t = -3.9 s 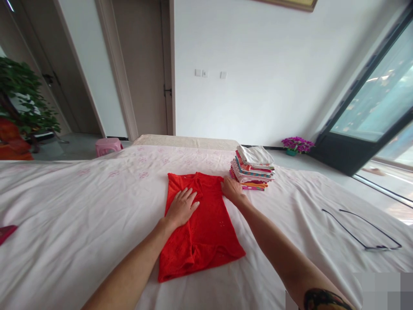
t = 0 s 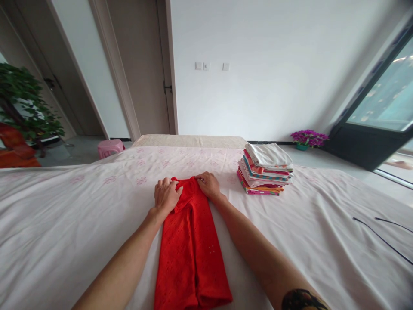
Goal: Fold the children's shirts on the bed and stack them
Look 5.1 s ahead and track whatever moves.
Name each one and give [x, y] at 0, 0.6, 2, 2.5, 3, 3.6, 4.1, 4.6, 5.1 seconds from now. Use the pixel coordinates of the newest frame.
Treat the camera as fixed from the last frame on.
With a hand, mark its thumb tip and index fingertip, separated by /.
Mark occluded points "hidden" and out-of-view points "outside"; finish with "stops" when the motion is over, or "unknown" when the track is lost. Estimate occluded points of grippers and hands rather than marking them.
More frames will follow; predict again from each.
red shirt: [192, 241] [191, 237] [189, 237] [190, 238] [190, 234] [190, 232] [191, 232] [191, 235] [190, 237]
left hand: [180, 187]/[178, 183] [180, 182]/[184, 189] [169, 189]/[173, 179] [179, 189]/[183, 184] [188, 190]/[194, 187] [195, 193]/[195, 190] [184, 189]/[184, 192] [181, 195]/[173, 198] unknown
right hand: [200, 180]/[196, 178] [190, 183]/[186, 183] [187, 182]/[185, 179] [187, 184]/[186, 177] [204, 173]/[201, 172] [195, 177]/[190, 172] [196, 177]/[193, 176] stops

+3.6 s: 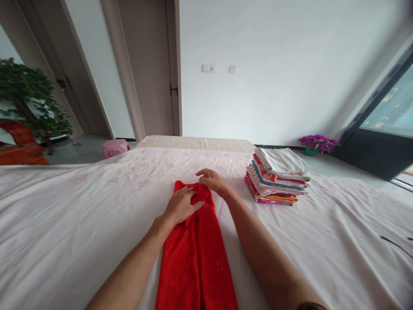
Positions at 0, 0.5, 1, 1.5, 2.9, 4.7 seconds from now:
red shirt: [195, 245] [195, 245] [195, 247] [194, 249] [193, 256] [193, 228]
left hand: [201, 201]/[200, 196] [189, 195]/[189, 199] [186, 202]/[177, 205] unknown
right hand: [201, 182]/[196, 177] [202, 182]/[199, 181] [200, 183]/[199, 180] [200, 183]/[199, 178] [202, 218]/[203, 198] [214, 230]/[214, 211]

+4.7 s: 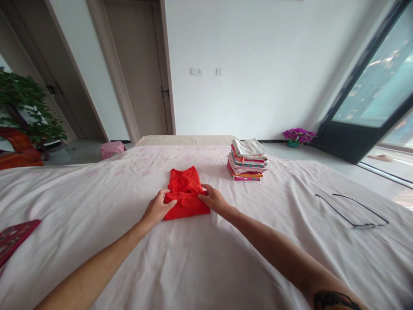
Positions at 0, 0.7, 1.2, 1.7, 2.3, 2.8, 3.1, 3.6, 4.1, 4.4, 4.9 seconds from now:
red shirt: [186, 195] [185, 195] [184, 202] [183, 193] [184, 193] [184, 193] [185, 192] [181, 193] [178, 192] [176, 191] [228, 137]
left hand: [175, 199]/[170, 193] [165, 218]/[175, 208] [163, 206]/[164, 210] [165, 184]/[166, 190] [173, 186]/[177, 180] [183, 192]/[183, 182] [182, 192]/[181, 182] [175, 189]/[178, 183] [167, 188]/[170, 178] [165, 185]/[165, 178] [166, 183]/[166, 180]
right hand: [200, 196]/[201, 185] [208, 212]/[198, 206] [208, 202]/[205, 206] [199, 176]/[197, 180] [193, 180]/[191, 172] [187, 190]/[185, 182] [192, 187]/[190, 179] [188, 197]/[182, 184] [184, 197]/[173, 185] [184, 191]/[178, 189] [235, 136]/[232, 128]

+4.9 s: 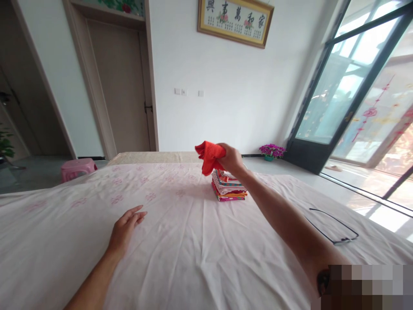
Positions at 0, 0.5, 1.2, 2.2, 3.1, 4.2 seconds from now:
red shirt: [210, 156] [227, 162] [228, 164] [229, 163] [229, 163] [205, 166]
right hand: [218, 155]/[215, 148] [237, 167]/[227, 158] [229, 165]/[224, 161] [189, 220]/[187, 210] [189, 223]/[186, 213] [210, 176]/[211, 172]

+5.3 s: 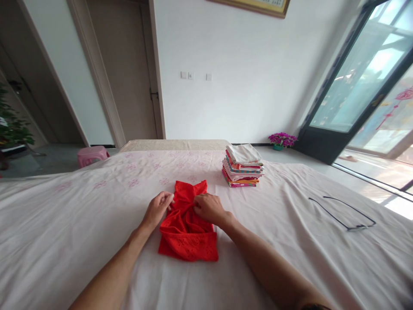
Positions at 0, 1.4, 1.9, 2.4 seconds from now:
red shirt: [188, 222] [191, 212] [137, 211] [62, 210]
left hand: [174, 197]/[173, 200] [175, 206]/[175, 203] unknown
right hand: [197, 208]/[197, 209] [212, 188]/[209, 187] [228, 174]/[224, 169] [243, 157]/[241, 159]

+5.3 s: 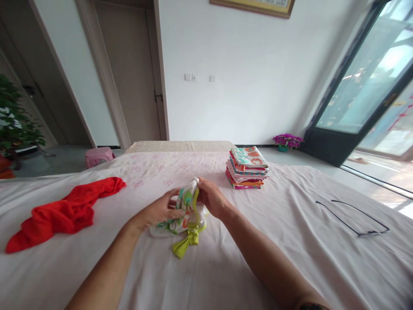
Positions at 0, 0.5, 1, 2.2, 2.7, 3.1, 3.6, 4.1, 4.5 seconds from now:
white printed shirt with lime-green trim: [182, 215] hidden hidden [88, 199] [88, 199] [88, 199] [88, 199] [88, 199] hidden
white printed shirt with orange trim: [248, 156] [248, 156] [248, 155] [187, 215] [191, 211] [192, 214] [162, 188] [103, 200] [81, 204]
right hand: [196, 184]/[196, 188] [239, 166]/[237, 159] [245, 165]/[243, 163] [198, 197]/[198, 186] [212, 180]/[212, 173] [193, 205]/[196, 209] [212, 182]/[210, 185] [236, 170]/[239, 161] [243, 167]/[243, 166]

